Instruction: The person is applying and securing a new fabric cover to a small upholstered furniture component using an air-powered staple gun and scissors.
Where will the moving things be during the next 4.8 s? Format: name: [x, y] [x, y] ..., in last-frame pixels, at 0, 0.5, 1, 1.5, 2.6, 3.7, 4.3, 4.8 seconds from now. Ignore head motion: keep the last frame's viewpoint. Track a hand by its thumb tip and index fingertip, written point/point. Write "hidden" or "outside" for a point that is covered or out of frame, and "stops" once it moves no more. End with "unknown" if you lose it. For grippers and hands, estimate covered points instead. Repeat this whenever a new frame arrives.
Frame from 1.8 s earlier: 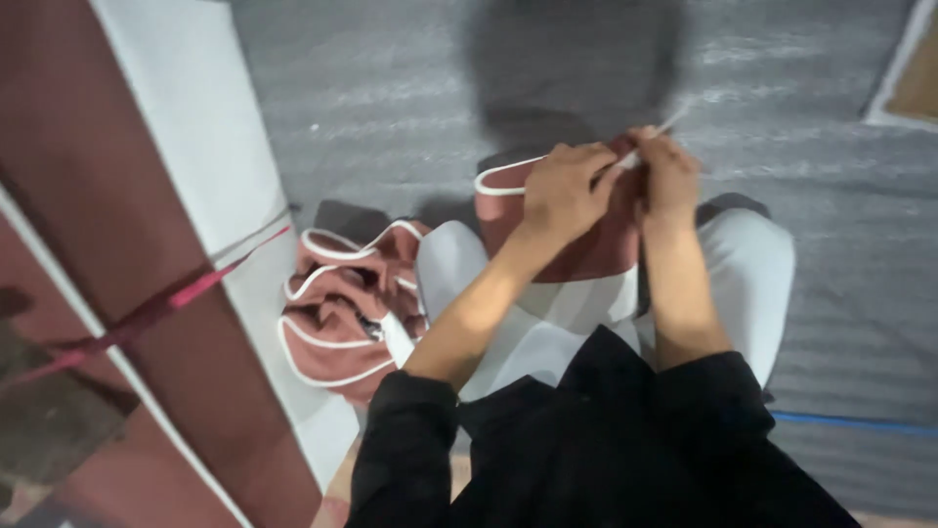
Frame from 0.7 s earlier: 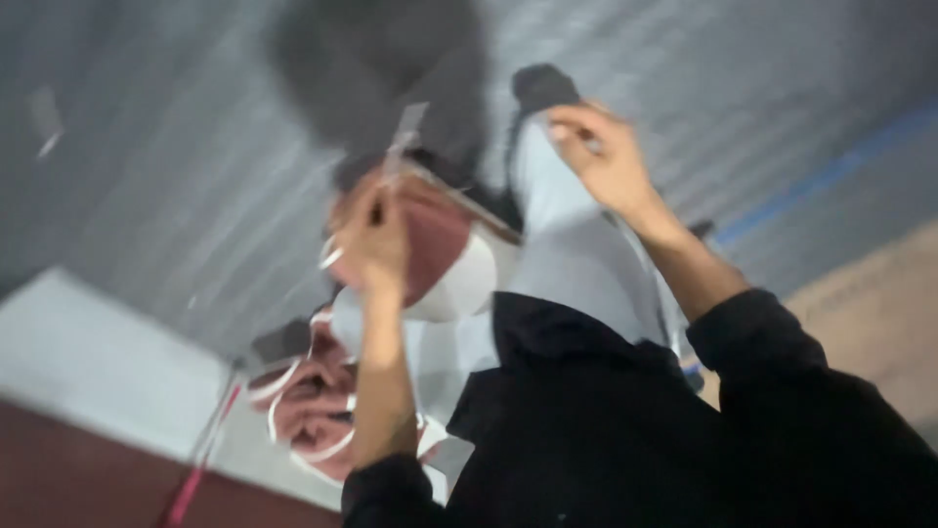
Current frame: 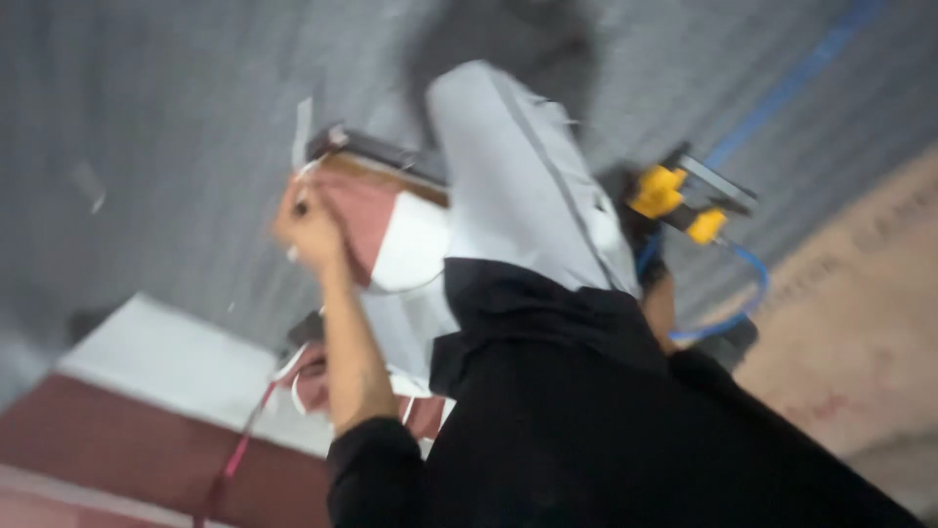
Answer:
red and white upholstered armrest: [384, 227] [376, 232] [388, 222] [375, 226] [363, 229] [358, 232] [371, 235] [371, 223]
large black-handled scissors: hidden [769, 312] [770, 267] [211, 44] [234, 47] [228, 145] [230, 150] [259, 144]
short piece of white piping cord: [302, 132] [230, 163] [178, 148] [147, 92] [114, 88] [121, 87] [160, 86] [126, 68]
left hand: [310, 183]/[299, 179] [314, 174]/[308, 172] [327, 142]/[322, 146] [319, 136]/[316, 133] [309, 129]/[310, 121] [306, 127]/[306, 120] [329, 125]/[333, 119] [305, 108]/[302, 103]
right hand: [638, 273]/[647, 262] [720, 326]/[724, 315] [757, 311]/[762, 310] [409, 80]/[386, 61] [411, 69]/[393, 29] [409, 211]/[443, 181] [392, 235]/[427, 188] [409, 218]/[442, 194]

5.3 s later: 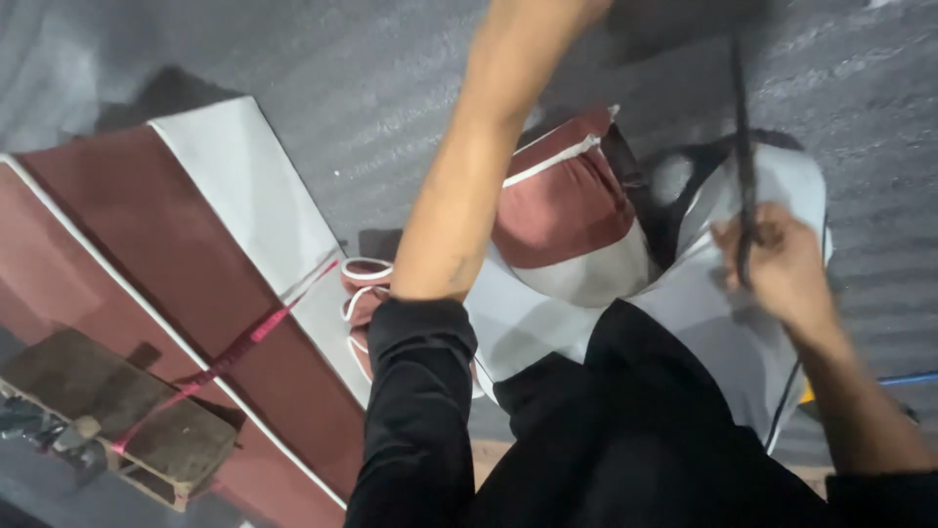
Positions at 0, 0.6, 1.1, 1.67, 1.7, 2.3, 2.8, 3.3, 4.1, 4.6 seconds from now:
red and white upholstered armrest: [569, 220] [569, 220] [560, 191] [577, 191] [578, 197] [539, 162] [597, 350] [557, 400] [508, 456] [520, 431]
large black-handled scissors: [744, 183] [792, 134] [392, 480] stops
left hand: [591, 0]/[574, 9] [648, 149]/[664, 135] [586, 215]/[504, 184] [582, 171]/[472, 157] [578, 167]/[470, 154] [394, 202]/[423, 165] [445, 334]/[478, 226] [436, 348]/[450, 329] [476, 462]/[475, 459] [513, 507]/[519, 502]
right hand: [713, 234]/[717, 233] [781, 141]/[814, 107] [580, 83]/[584, 95] outside outside [613, 47]/outside [681, 265]/[690, 194] [716, 503]/[743, 357] [492, 469]/[451, 462] [523, 475]/[493, 475]

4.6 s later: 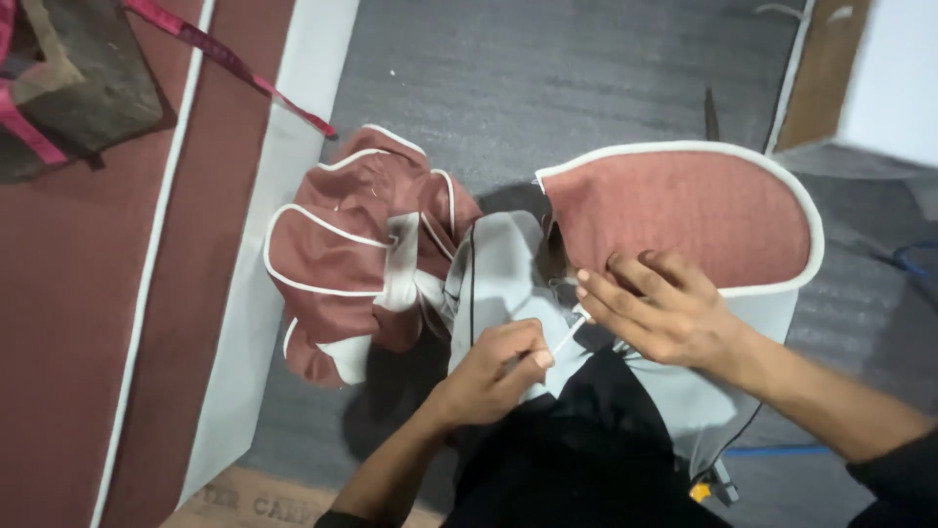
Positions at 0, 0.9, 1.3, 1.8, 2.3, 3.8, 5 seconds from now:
red and white upholstered armrest: [677, 223] [683, 226] [680, 230] [684, 216] [675, 212] [634, 198] [659, 221]
large black-handled scissors: [712, 117] [712, 117] [712, 117] [712, 117] [762, 146] [594, 340] [827, 271]
short piece of white piping cord: [569, 334] [587, 348] [580, 345] [565, 333] [509, 322] [561, 337] [359, 121]
left hand: [549, 357]/[536, 372] [573, 365]/[547, 376] [579, 372]/[562, 369] [573, 368]/[564, 354] [542, 334]/[526, 336] [559, 358]/[539, 364] [619, 316]/[571, 278]
right hand: [605, 302]/[585, 289] [598, 317]/[585, 308] [594, 317]/[583, 308] [580, 325]/[574, 310] [720, 201]/[744, 192] [677, 399]/[589, 388] [777, 301]/[775, 313]

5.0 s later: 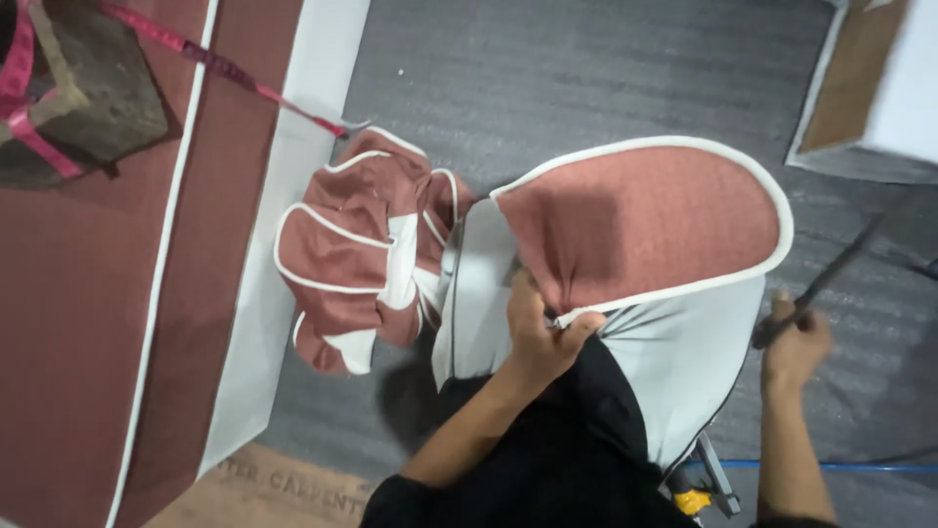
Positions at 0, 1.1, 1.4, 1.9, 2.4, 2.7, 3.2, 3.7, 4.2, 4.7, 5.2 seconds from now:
red and white upholstered armrest: [642, 227] [602, 175] [587, 188] [588, 188] [590, 186] [585, 195] [584, 214] [593, 207] [582, 195] [584, 204] [596, 204]
large black-handled scissors: [835, 267] [752, 166] [728, 138] stops
left hand: [607, 315]/[561, 274] [560, 63]/[572, 81] [549, 111]/[555, 127] [545, 132]/[543, 159] [527, 140]/[531, 162] [524, 138]/[531, 161] [525, 157]/[526, 174] [514, 135]/[527, 165] [518, 176]/[523, 203] [515, 192]/[523, 216] [519, 180]/[528, 210]
right hand: [782, 295]/[779, 307] [698, 113]/[679, 136] [659, 157]/[651, 189] [615, 137]/[615, 123] [579, 124]/[577, 115] [628, 124]/[625, 113] [593, 130]/[609, 122] [546, 154]/[559, 118] [661, 135]/[665, 128] [632, 160]/[657, 141] [540, 184]/[543, 147]

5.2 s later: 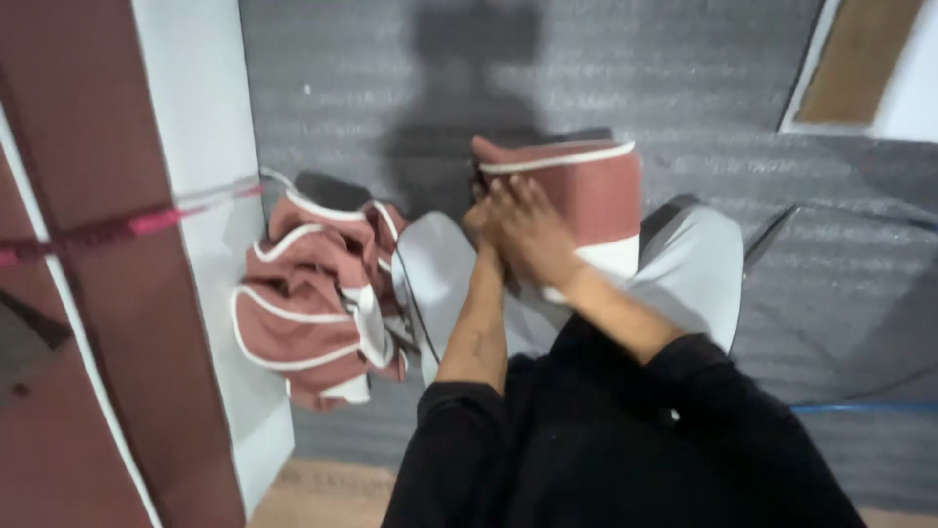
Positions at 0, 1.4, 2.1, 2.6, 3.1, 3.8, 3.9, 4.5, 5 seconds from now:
red and white upholstered armrest: [569, 217] [572, 253] [535, 238] [594, 254] [556, 248] [609, 225] [607, 222] [553, 239] [585, 181]
yellow pneumatic staple gun: hidden hidden [701, 445] [683, 368] [654, 241] [480, 257] [476, 257] [678, 167] [679, 113]
left hand: [476, 184]/[495, 208] [484, 153]/[493, 155] [467, 163]/[475, 167] [517, 159]/[524, 188] [503, 162]/[521, 181] [535, 150]/[524, 154] [534, 152]/[518, 155] [495, 222]/[497, 197] [499, 190]/[516, 214]
right hand: [500, 238]/[493, 196] [491, 188]/[497, 189] [716, 459]/[722, 456] [698, 446]/[694, 435] [690, 261]/[682, 237] [484, 259]/[508, 250] [483, 258]/[506, 251] [670, 160]/[687, 141] [672, 147]/[643, 136]

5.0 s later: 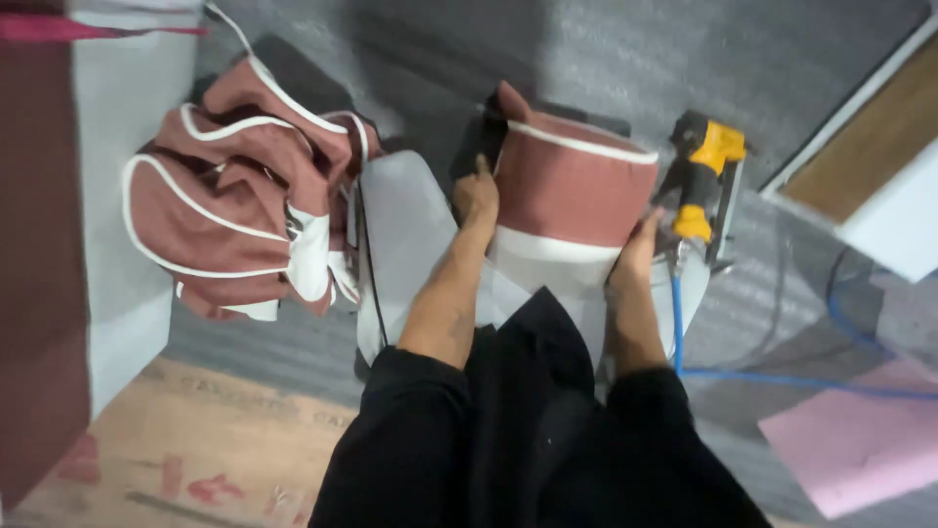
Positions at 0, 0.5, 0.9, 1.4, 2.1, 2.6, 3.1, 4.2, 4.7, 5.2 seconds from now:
red and white upholstered armrest: [569, 198] [576, 210] [568, 215] [571, 239] [555, 228] [574, 241] [557, 204] [613, 187] [620, 168] [627, 171]
yellow pneumatic staple gun: [703, 179] [703, 179] [669, 231] [441, 267] [492, 228] [453, 219] [541, 267] [672, 245] [680, 228] [685, 227]
left hand: [484, 159]/[486, 192] [499, 155]/[507, 192] [519, 155]/[524, 181] [539, 161]/[541, 182] [526, 170]/[539, 174] [537, 153]/[540, 160] [514, 149]/[529, 154] [534, 175]/[522, 193] [530, 155]/[515, 181] [536, 149]/[523, 171]
right hand: [662, 213]/[642, 187] [594, 225]/[641, 197] [684, 222]/[682, 222] [457, 255]/[475, 231] [513, 237]/[537, 239] [466, 229]/[491, 176] [556, 283]/[577, 265] [666, 260]/[687, 239] [659, 246]/[703, 214] [668, 260]/[718, 213]

